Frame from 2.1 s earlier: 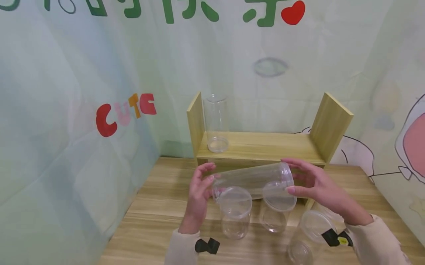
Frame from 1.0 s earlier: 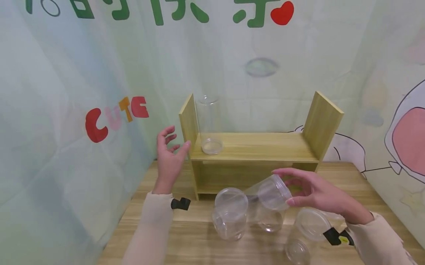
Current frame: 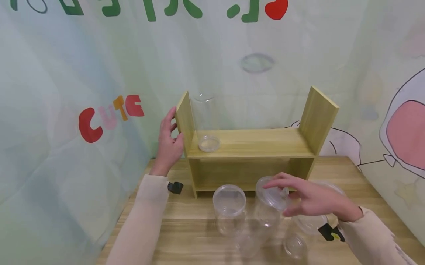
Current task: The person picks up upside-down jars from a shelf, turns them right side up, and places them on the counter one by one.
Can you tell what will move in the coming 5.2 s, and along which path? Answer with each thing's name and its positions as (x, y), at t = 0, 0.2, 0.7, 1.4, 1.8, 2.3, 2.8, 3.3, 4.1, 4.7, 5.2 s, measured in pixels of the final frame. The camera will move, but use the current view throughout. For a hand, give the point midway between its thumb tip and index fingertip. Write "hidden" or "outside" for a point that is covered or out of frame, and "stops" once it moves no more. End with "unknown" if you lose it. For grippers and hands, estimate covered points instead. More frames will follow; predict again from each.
right hand: (264, 200) (263, 203) (263, 206) (260, 213) (258, 215) (254, 217) (252, 215) (248, 206) (226, 139) (209, 118) (198, 105)

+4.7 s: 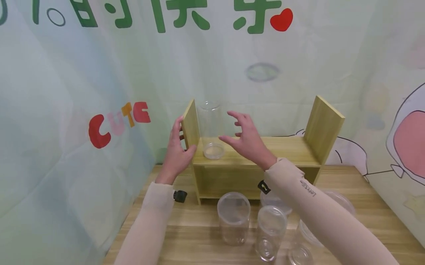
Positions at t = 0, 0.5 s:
right hand: (216, 125) (205, 112)

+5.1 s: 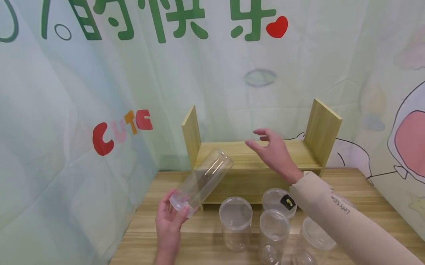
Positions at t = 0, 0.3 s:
right hand: (241, 137) (263, 126)

